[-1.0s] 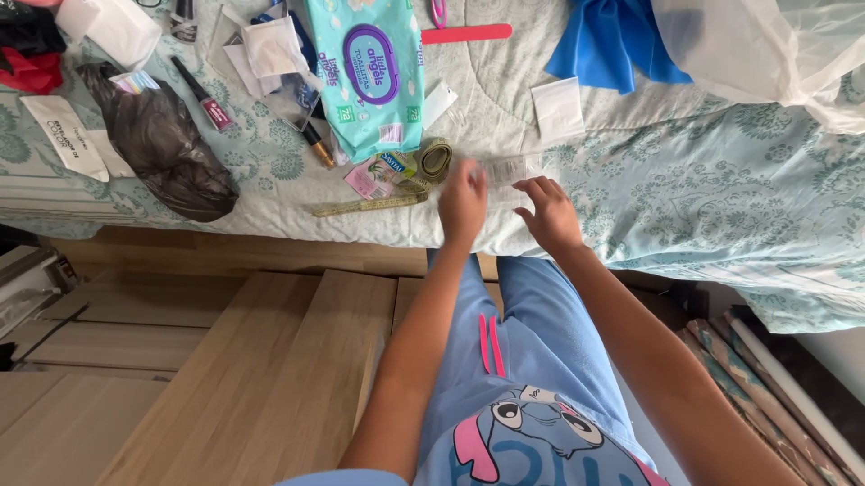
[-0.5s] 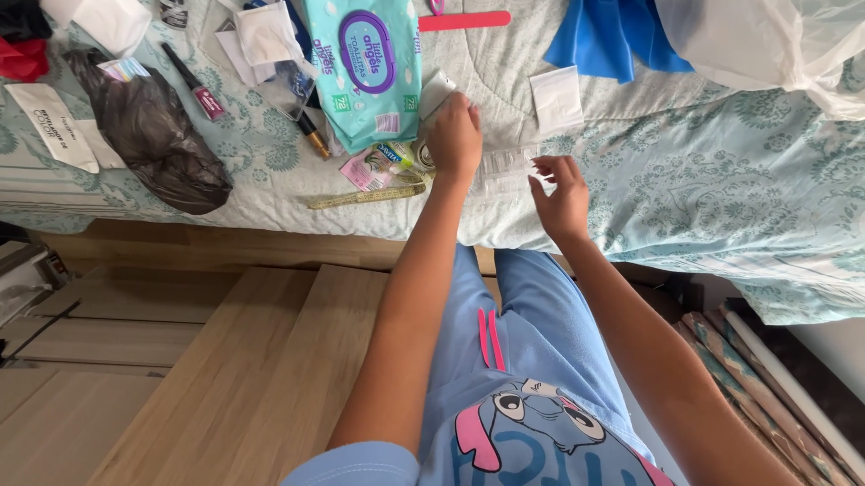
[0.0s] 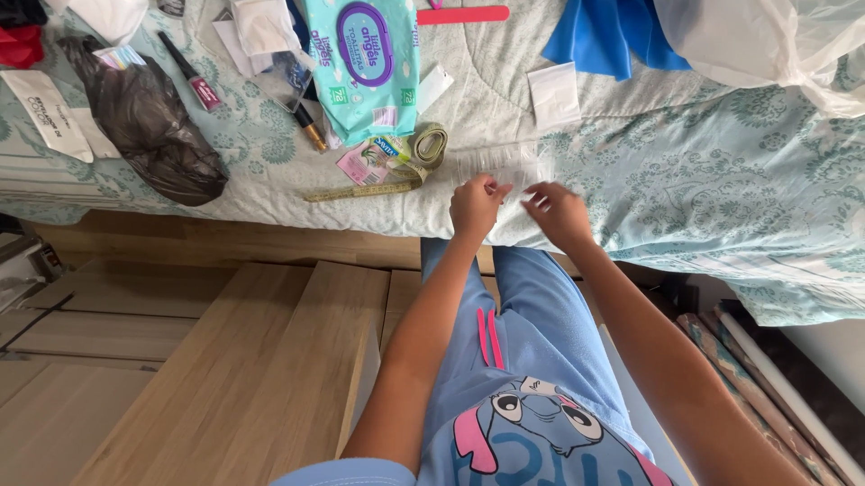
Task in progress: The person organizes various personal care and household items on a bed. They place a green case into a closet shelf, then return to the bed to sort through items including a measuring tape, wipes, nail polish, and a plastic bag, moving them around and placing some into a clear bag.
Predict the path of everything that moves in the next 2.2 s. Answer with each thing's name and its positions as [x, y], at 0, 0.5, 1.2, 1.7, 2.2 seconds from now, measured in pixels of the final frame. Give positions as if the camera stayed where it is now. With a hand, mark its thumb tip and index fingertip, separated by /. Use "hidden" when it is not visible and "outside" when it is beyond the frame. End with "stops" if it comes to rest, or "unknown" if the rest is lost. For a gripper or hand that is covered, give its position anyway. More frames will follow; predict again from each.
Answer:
rolled olive measuring tape: [428, 146] [428, 146] [400, 164] [372, 161] [344, 186]
small clear plastic bag: [516, 178] [502, 176] [530, 163] [530, 163] [491, 167]
left hand: [509, 188]/[497, 191] [474, 187]/[462, 184] [418, 168]/[398, 160] [398, 158]/[379, 150] [400, 159]/[377, 141]
right hand: [528, 205]/[528, 192] [509, 214]/[509, 189] [467, 162]/[460, 143] [436, 149]/[433, 135] [498, 171]/[495, 160]

